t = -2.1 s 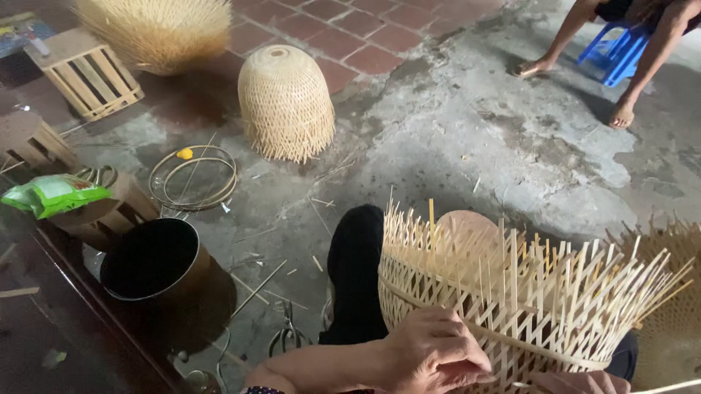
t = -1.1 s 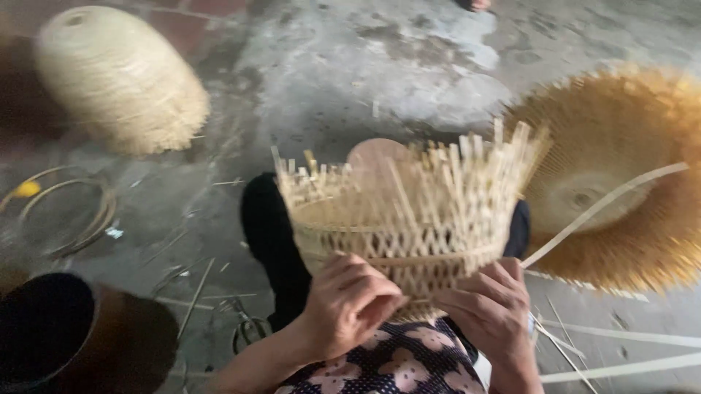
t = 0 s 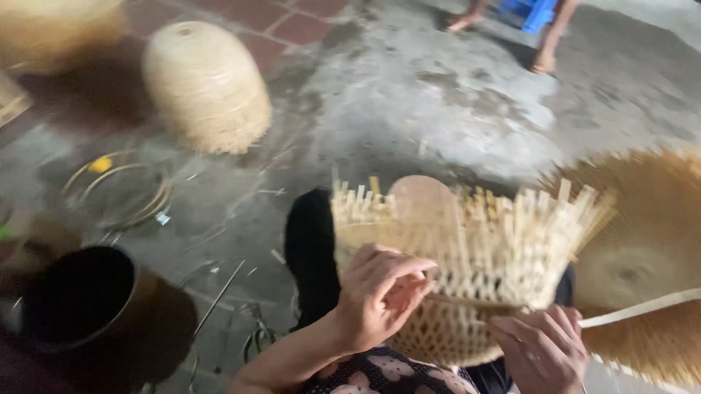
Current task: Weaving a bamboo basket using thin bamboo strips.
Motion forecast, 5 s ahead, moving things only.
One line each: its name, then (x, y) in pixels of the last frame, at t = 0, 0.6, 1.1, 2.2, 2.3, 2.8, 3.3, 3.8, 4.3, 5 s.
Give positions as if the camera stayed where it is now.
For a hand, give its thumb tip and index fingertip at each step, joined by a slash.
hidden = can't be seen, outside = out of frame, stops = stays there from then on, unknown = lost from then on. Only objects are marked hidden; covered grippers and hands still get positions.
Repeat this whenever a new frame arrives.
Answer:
unfinished open-weave bamboo basket: (455, 268) (445, 254) (458, 251) (457, 262) (457, 268) (448, 256) stops
long thin bamboo strip: (602, 320) (604, 302) (506, 290) (537, 289) (580, 278) (653, 308) (650, 290) (591, 263) (604, 252) (582, 253)
left hand: (433, 289)/(428, 270) (447, 293)/(436, 248) (457, 295)/(449, 259) (459, 300)/(459, 266) (460, 303)/(458, 267) (447, 288)/(434, 246) (451, 290)/(435, 250) (450, 291)/(434, 245) (441, 291)/(423, 243) (441, 290)/(436, 257)
right hand: (489, 332)/(491, 320) (481, 307)/(497, 295) (507, 288)/(508, 262) (501, 293)/(502, 267) (493, 296)/(495, 266) (516, 284)/(534, 291) (477, 278)/(489, 264) (471, 275)/(473, 265) stops

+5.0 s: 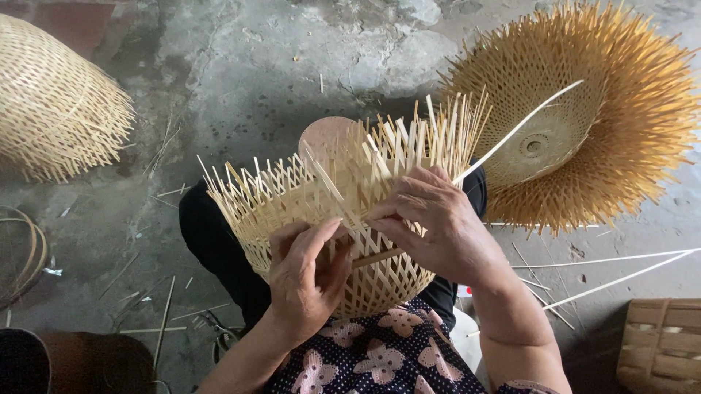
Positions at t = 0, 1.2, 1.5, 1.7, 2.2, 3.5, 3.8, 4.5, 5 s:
unfinished open-weave bamboo basket: (345, 219) hidden hidden hidden hidden (334, 235) stops
long thin bamboo strip: (471, 170) hidden hidden hidden hidden (480, 163) (478, 155) (466, 176) (468, 177)
small glue bottle with red nozzle: (464, 291) (464, 291) (477, 290) (490, 292) (553, 256) (381, 263) (375, 261) (376, 256) (385, 259)
right hand: (375, 226)/(375, 214) (489, 294)/(502, 284) (456, 290)/(485, 291) (464, 289)/(482, 284) (522, 252)/(531, 248) (419, 269)/(394, 233) (426, 286)/(389, 236) (430, 283)/(388, 231) (410, 273)/(390, 233)

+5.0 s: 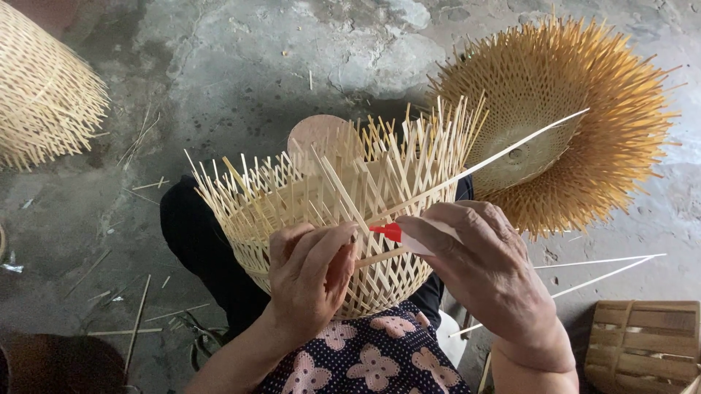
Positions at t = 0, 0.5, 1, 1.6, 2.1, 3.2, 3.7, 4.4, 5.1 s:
unfinished open-weave bamboo basket: (337, 217) (335, 217) (335, 218) (368, 200) (369, 204) (339, 226) (343, 222) (346, 228) (342, 228)
long thin bamboo strip: (476, 167) (473, 165) (475, 166) (486, 152) (481, 163) (492, 171) (534, 190) (492, 196) (489, 193)
small glue bottle with red nozzle: (423, 235) (397, 235) (420, 233) (541, 204) (442, 297) (454, 301) stops
left hand: (362, 250)/(347, 228) (364, 247)/(347, 226) (364, 251)/(348, 227) (347, 233)/(341, 219) (339, 247)/(335, 233) (341, 245)/(335, 225) (342, 247)/(334, 227) (346, 246)/(342, 229) (367, 245)/(368, 220)
right hand: (417, 259)/(405, 218) (413, 256)/(384, 219) (424, 255)/(404, 216) (527, 208)/(550, 197) (441, 294)/(453, 290) (400, 220)/(416, 195) (393, 228)/(420, 198) (391, 226)/(409, 224) (443, 230)/(446, 215)

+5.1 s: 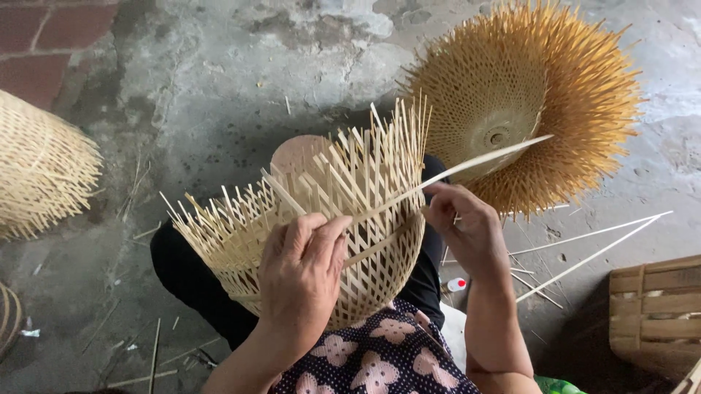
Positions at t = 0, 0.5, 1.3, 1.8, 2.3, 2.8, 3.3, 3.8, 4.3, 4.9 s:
long thin bamboo strip: (449, 172) (497, 219) (476, 300) (468, 280) (485, 169) (433, 162) (425, 168) stops
left hand: (346, 242)/(340, 218) (344, 238)/(336, 230) (348, 238)/(342, 228) (343, 229)/(332, 224) (337, 236)/(328, 227) (326, 237)/(319, 215) (301, 248)/(289, 243) (339, 298)/(300, 246) (306, 224)/(291, 209) (322, 217)/(307, 201)
right hand: (422, 216)/(421, 201) (355, 217)/(354, 181) (340, 223)/(348, 202) (359, 236)/(370, 224) (380, 203)/(384, 182) (373, 207)/(381, 198) stops

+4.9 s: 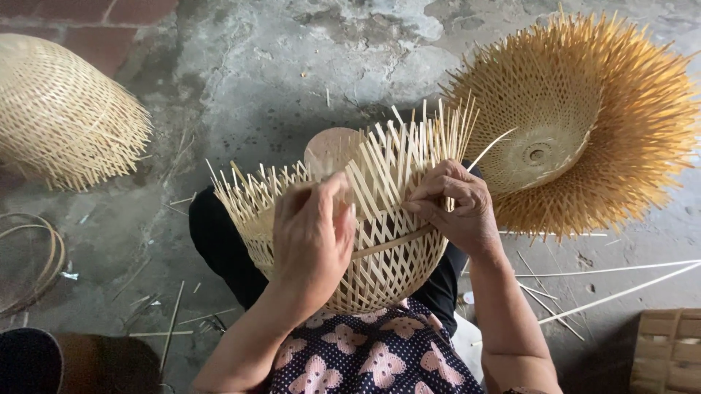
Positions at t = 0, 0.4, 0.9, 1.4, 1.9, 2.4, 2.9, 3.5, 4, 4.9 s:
long thin bamboo strip: (466, 172) (463, 176) (462, 178) (465, 175) (486, 185) (534, 205) (473, 238) (548, 284) (505, 316) (552, 311)
left hand: (355, 210)/(343, 191) (362, 215)/(352, 212) (360, 213)/(354, 208) (373, 214)/(362, 185) (379, 234)/(380, 215) (386, 234)/(386, 221) (384, 231)/(385, 223) (381, 233)/(384, 222) (372, 235)/(371, 223) (362, 234)/(373, 225)
right hand: (405, 208)/(414, 200) (402, 210)/(413, 201) (399, 214)/(408, 204) (395, 215)/(408, 205) (468, 206)/(463, 206) (421, 209)/(422, 183) (402, 213)/(390, 178) (400, 227)/(394, 206) (396, 222)/(396, 207) (384, 217)/(393, 210)

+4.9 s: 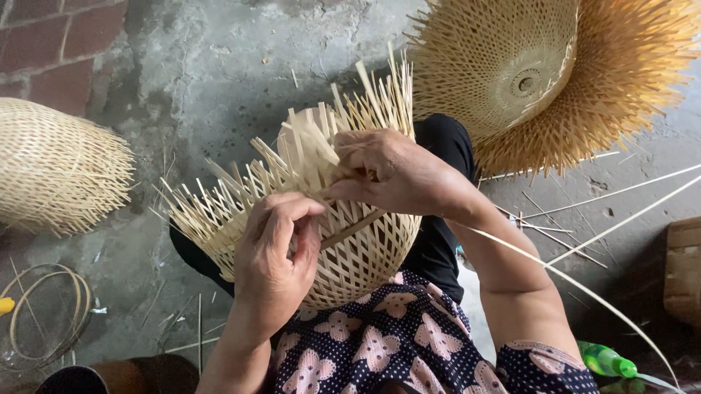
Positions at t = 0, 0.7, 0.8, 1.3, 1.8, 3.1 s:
unfinished open-weave bamboo basket: (307, 202) (303, 205) (301, 202) (301, 207) (302, 206) (286, 207)
long thin bamboo strip: (531, 257) (531, 219) (529, 227) (522, 258) (527, 182) (452, 119)
left hand: (313, 217)/(314, 208) (377, 359)/(326, 236) (375, 357)/(325, 233) (377, 344)/(336, 232) (198, 275)/(172, 254) (264, 261)/(207, 229)
right hand: (329, 195)/(342, 184) (335, 211)/(322, 193) (331, 208)/(325, 190) (325, 209)/(332, 199) (519, 110)/(505, 106) (385, 208)/(392, 137)

